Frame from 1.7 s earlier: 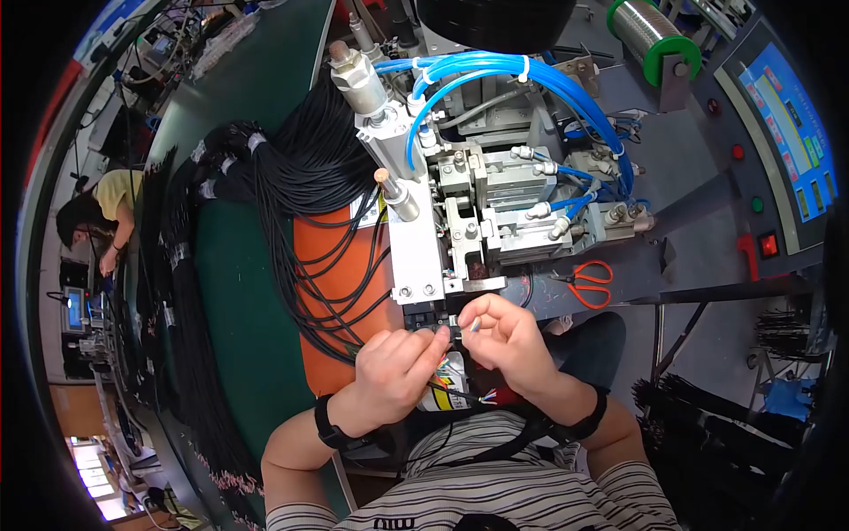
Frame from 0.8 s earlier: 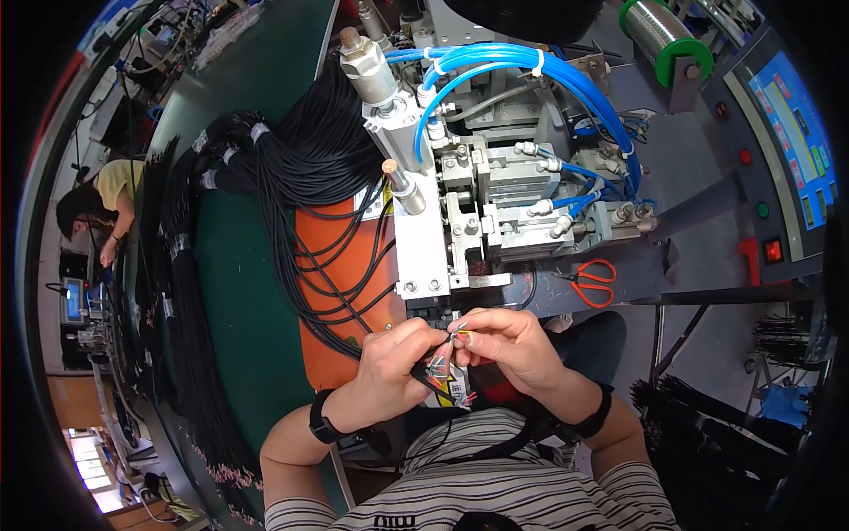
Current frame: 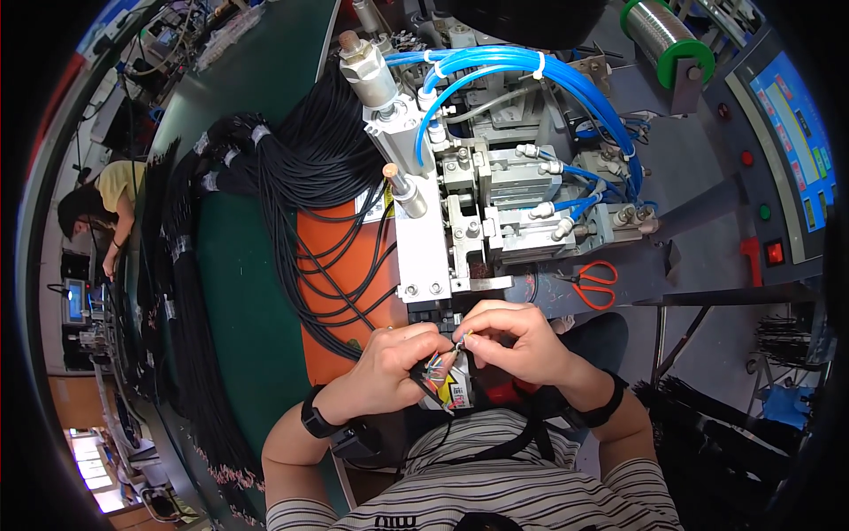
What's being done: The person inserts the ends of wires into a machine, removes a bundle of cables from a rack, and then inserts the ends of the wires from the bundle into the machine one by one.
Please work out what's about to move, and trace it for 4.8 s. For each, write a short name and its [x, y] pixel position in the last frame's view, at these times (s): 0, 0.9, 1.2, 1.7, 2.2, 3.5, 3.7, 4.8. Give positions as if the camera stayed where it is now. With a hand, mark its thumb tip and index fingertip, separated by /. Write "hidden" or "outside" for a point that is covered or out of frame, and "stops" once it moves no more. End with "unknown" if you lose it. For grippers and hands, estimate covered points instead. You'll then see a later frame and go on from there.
black cable with colored wire ends: [454, 348] [450, 319] [449, 318] [451, 316] [456, 315] [434, 317] hidden hidden
black cable with colored wire ends: [427, 389] [443, 382] [446, 378] [448, 376] [459, 370] [387, 366] [408, 391] [428, 398]
left hand: [449, 361]/[445, 355] [425, 356]/[447, 321] [430, 355]/[455, 321] [431, 353]/[454, 320] [434, 352]/[454, 316] [389, 346]/[407, 320] [404, 350]/[407, 328] [446, 359]/[446, 345]
right hand: [466, 348]/[465, 341] [468, 327]/[475, 322] [468, 327]/[479, 329] [473, 317]/[476, 313] [479, 328]/[477, 314] [469, 327]/[474, 321] [436, 357]/[438, 340] [457, 340]/[451, 324]

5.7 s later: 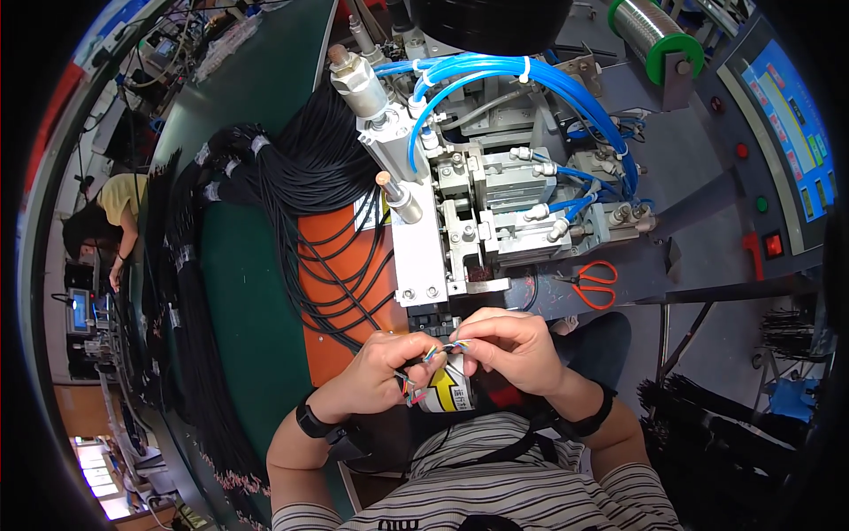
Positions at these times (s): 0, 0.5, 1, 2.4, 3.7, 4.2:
black cable with colored wire ends: [448, 346] [447, 341] [448, 353] [453, 325] stops
black cable with colored wire ends: [405, 385] [410, 382] [413, 387] [451, 386] [452, 374] [452, 375]
left hand: [438, 364]/[438, 359] [438, 362]/[436, 360] [432, 364]/[434, 364] [430, 364]/[459, 328] [428, 356]/[452, 320] [424, 359]/[451, 323]
right hand: [466, 350]/[453, 336] [463, 341]/[456, 335] [461, 345]/[456, 349] [467, 328]/[470, 321] [470, 336]/[467, 323] [473, 330]/[472, 318]

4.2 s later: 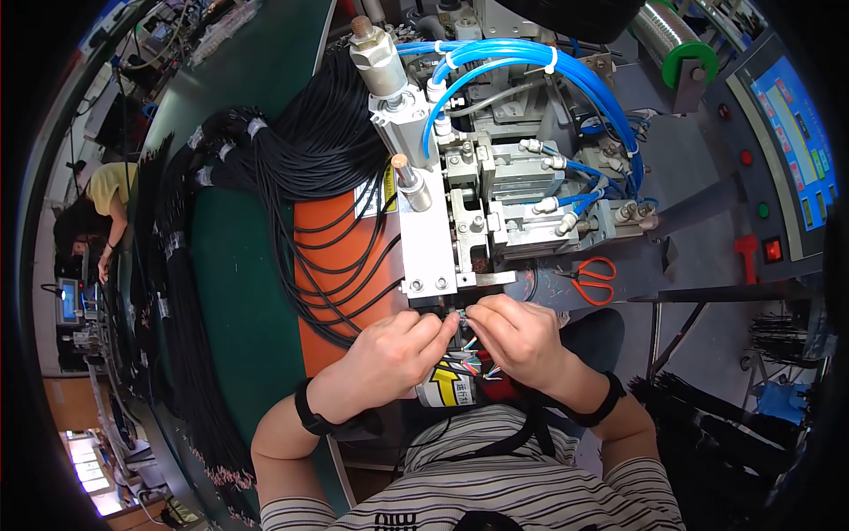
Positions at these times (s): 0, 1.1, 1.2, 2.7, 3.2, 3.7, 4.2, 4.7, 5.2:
black cable with colored wire ends: hidden [418, 344] [419, 345] [454, 330] [452, 331] [448, 316] stops
black cable with colored wire ends: hidden hidden hidden [441, 372] [444, 368] [451, 361] [447, 348] [463, 346] [462, 351]
black cable with colored wire ends: [454, 369] [412, 380] [412, 380] [440, 383] [444, 380] [451, 377] stops
left hand: [425, 353]/[454, 316] [391, 339]/[394, 317] [394, 338]/[394, 319] [454, 346]/[455, 337] [452, 344]/[451, 335] [429, 349]/[445, 318] [419, 353]/[445, 314] [433, 355]/[462, 316] [433, 353]/[456, 320]
right hand: [475, 324]/[475, 311] [464, 328]/[460, 320] [459, 339]/[453, 329] [466, 343]/[461, 310] [481, 331]/[466, 324] [470, 324]/[475, 320] [471, 324]/[474, 317] stops

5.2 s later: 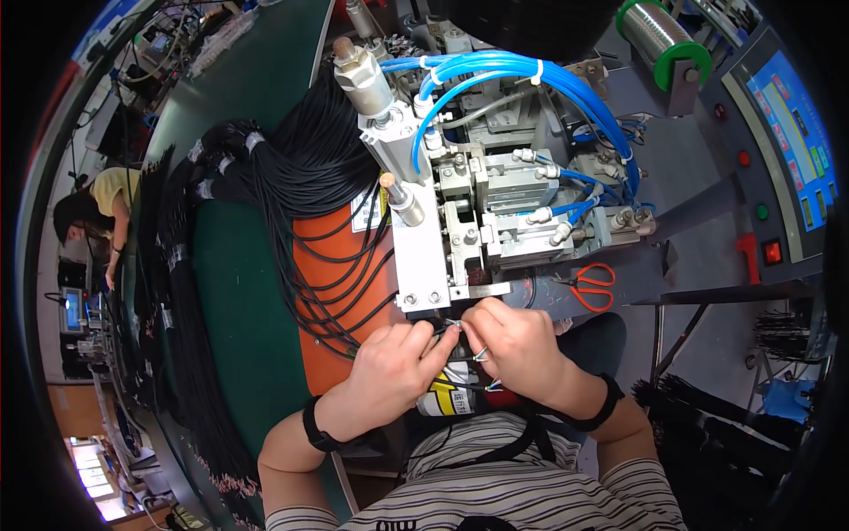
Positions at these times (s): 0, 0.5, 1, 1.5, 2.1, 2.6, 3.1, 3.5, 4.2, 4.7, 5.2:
black cable with colored wire ends: [444, 324] [417, 317] hidden hidden hidden hidden hidden hidden hidden hidden hidden
black cable with colored wire ends: [459, 360] [406, 363] [438, 352] [449, 341] [454, 348] [457, 344] [455, 344] [454, 341] [447, 324] stops
black cable with colored wire ends: [454, 384] [409, 380] [433, 391] [447, 383] [453, 388] [449, 391] [444, 387] [445, 382] [453, 385] stops
left hand: [431, 362]/[452, 329] [385, 344]/[392, 323] [435, 366]/[429, 354] [438, 357]/[446, 341] [440, 361]/[451, 336] [456, 358]/[449, 352] [457, 359]/[450, 354] [457, 360]/[448, 356] [432, 359]/[444, 326] [428, 359]/[444, 325] [432, 365]/[457, 329]
right hand: [467, 329]/[468, 322] [471, 328]/[475, 322] [472, 343]/[460, 323] [478, 334]/[460, 334] [469, 350]/[459, 335] [469, 347]/[459, 328] [473, 342]/[459, 331] [472, 340]/[459, 333] [471, 334]/[474, 330] stops

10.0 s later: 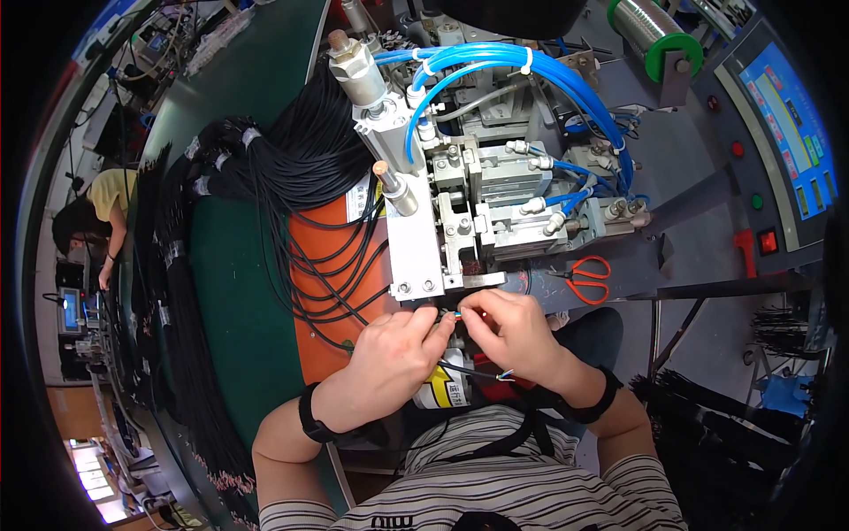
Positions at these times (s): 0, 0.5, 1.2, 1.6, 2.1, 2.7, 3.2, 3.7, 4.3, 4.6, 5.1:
black cable with colored wire ends: [446, 315] [427, 319] hidden hidden hidden hidden hidden hidden hidden hidden hidden
black cable with colored wire ends: [462, 369] [423, 373] [443, 340] [437, 348] [447, 350] [443, 362] [451, 340] [442, 315] [442, 314] [443, 314] [424, 321]
left hand: [430, 350]/[448, 315] [395, 341]/[410, 317] [440, 353]/[439, 337] [446, 358]/[444, 347] [442, 360]/[443, 359] [437, 371]/[437, 379] [438, 355]/[443, 347] [425, 346]/[440, 313] [434, 355]/[448, 318] [431, 353]/[446, 319] [393, 347]/[411, 324]
right hand: [466, 314]/[466, 306] [463, 316]/[464, 311] [471, 342]/[456, 319] [456, 349]/[452, 322] [466, 345]/[450, 338] [463, 354]/[448, 355] [460, 334]/[466, 331] [464, 321]/[467, 318] [468, 323]/[471, 319] [466, 321]/[470, 317] [459, 317]/[468, 312]

